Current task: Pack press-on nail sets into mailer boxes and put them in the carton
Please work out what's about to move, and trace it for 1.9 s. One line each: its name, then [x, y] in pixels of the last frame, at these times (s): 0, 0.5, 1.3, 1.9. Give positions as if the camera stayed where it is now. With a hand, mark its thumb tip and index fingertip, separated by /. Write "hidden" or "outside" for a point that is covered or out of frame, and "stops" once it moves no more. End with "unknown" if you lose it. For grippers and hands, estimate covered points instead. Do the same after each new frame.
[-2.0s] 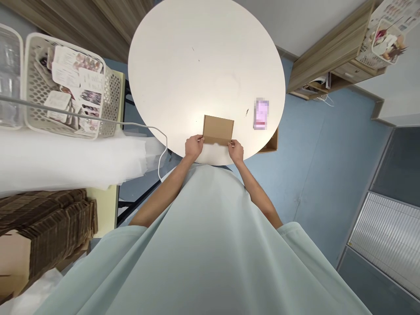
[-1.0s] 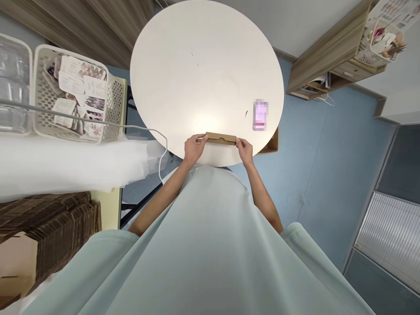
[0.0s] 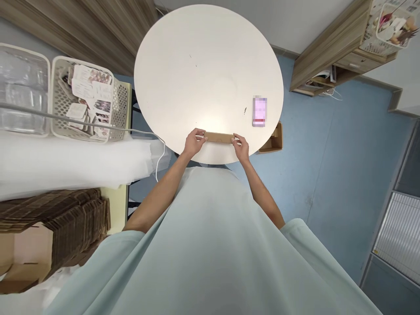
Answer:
small brown cardboard mailer box: [219, 137] [218, 150] [253, 185] [285, 185]
left hand: [206, 139]/[205, 133] [210, 159]/[210, 155] [239, 189]/[238, 178] [271, 186]/[268, 183]
right hand: [232, 137]/[232, 134] [231, 155]/[231, 153] [262, 200]/[263, 194] [296, 199]/[295, 194]

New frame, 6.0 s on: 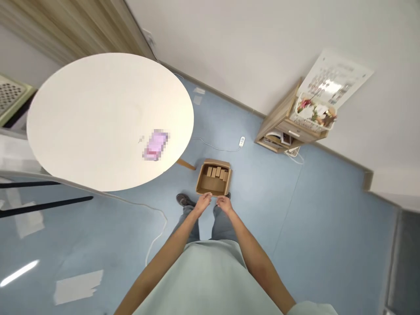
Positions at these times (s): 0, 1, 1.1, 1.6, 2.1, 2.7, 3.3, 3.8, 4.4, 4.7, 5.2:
left hand: [213, 193]/[212, 195] [40, 256]/[72, 239] [16, 258]/[51, 243] outside outside outside outside unknown
right hand: [213, 197]/[215, 198] [88, 243]/[112, 227] [57, 249]/[86, 232] outside outside outside outside outside outside outside outside

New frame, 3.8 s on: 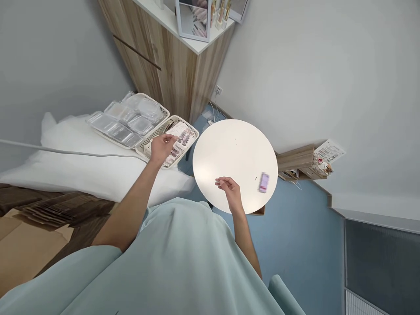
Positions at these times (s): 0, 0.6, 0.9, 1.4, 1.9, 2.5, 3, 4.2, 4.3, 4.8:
right hand: [220, 180]/[218, 180] [247, 179]/[244, 182] [255, 184]/[252, 187] [254, 186]/[250, 193] [247, 186]/[245, 188] [248, 185]/[247, 189] [247, 186]/[245, 192] [247, 186]/[245, 190] [249, 185]/[246, 190] [243, 194]/[245, 176]

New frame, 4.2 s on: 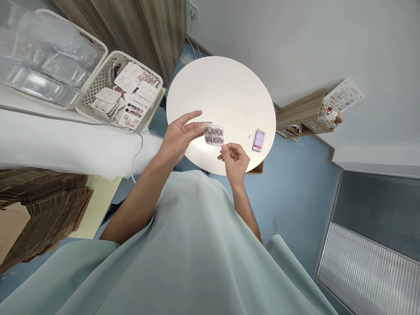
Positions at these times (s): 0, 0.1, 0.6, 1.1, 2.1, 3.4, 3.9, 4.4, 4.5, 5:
card of purple press-on nails: [214, 135] [214, 136] [215, 138] [220, 142] [216, 145] [218, 141] [214, 135] [212, 137] [211, 137] [198, 138]
left hand: [210, 125]/[205, 113] [209, 124]/[204, 114] [211, 127]/[209, 119] [216, 133]/[215, 128] [216, 139]/[214, 134] [226, 146]/[223, 136] [222, 143]/[211, 127] [209, 134]/[202, 125] [207, 135]/[201, 126] [193, 130]/[196, 133]
right hand: [222, 144]/[222, 150] [224, 142]/[224, 150] [213, 154]/[220, 132] [206, 154]/[219, 129] [205, 154]/[224, 124] [212, 151]/[219, 129] [216, 145]/[218, 124] [213, 147]/[221, 122] [209, 147]/[216, 121] [190, 148]/[210, 112]

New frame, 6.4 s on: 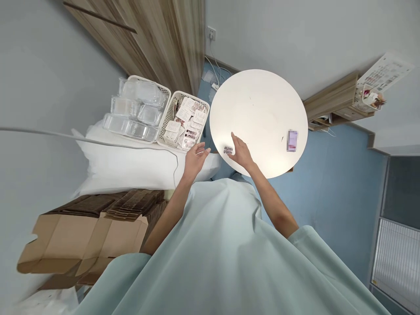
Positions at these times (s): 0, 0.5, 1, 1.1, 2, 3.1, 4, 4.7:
clear hinged plastic case: hidden hidden hidden hidden [219, 126] [277, 152] [268, 152] [264, 158]
left hand: [210, 149]/[206, 144] [180, 126]/[166, 116] [144, 101]/[115, 96] [137, 98]/[110, 95] [228, 134]/[210, 110] [281, 152]/[267, 137] [273, 158]/[254, 135] [267, 162]/[253, 141]
right hand: [230, 153]/[231, 133] [213, 142]/[214, 118] [203, 142]/[203, 119] [204, 144]/[204, 120] [227, 133]/[232, 129] [286, 146]/[278, 144] [273, 162]/[271, 153] [269, 166]/[268, 157]

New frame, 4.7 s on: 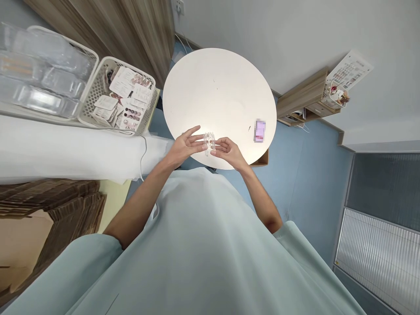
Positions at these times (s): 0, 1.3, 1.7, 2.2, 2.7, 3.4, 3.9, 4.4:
card of purple press-on nails: [184, 137] [184, 137] [184, 137] [187, 138] [192, 138] [232, 126] [224, 134] [213, 142]
clear hinged plastic case: [209, 144] [208, 140] [186, 139] [148, 145] [157, 144] [210, 138] [216, 134] [212, 133]
left hand: [209, 148]/[201, 125] [203, 146]/[194, 120] [182, 146]/[170, 124] [144, 153]/[129, 135] [153, 151]/[143, 133] [206, 143]/[198, 122] [211, 140]/[205, 119] [207, 139]/[201, 119]
right hand: [210, 152]/[216, 144] [213, 126]/[214, 133] [196, 122]/[196, 127] [189, 143]/[191, 135] [198, 140]/[197, 137] [236, 128]/[241, 127] [226, 134]/[230, 133] [218, 139]/[218, 138]

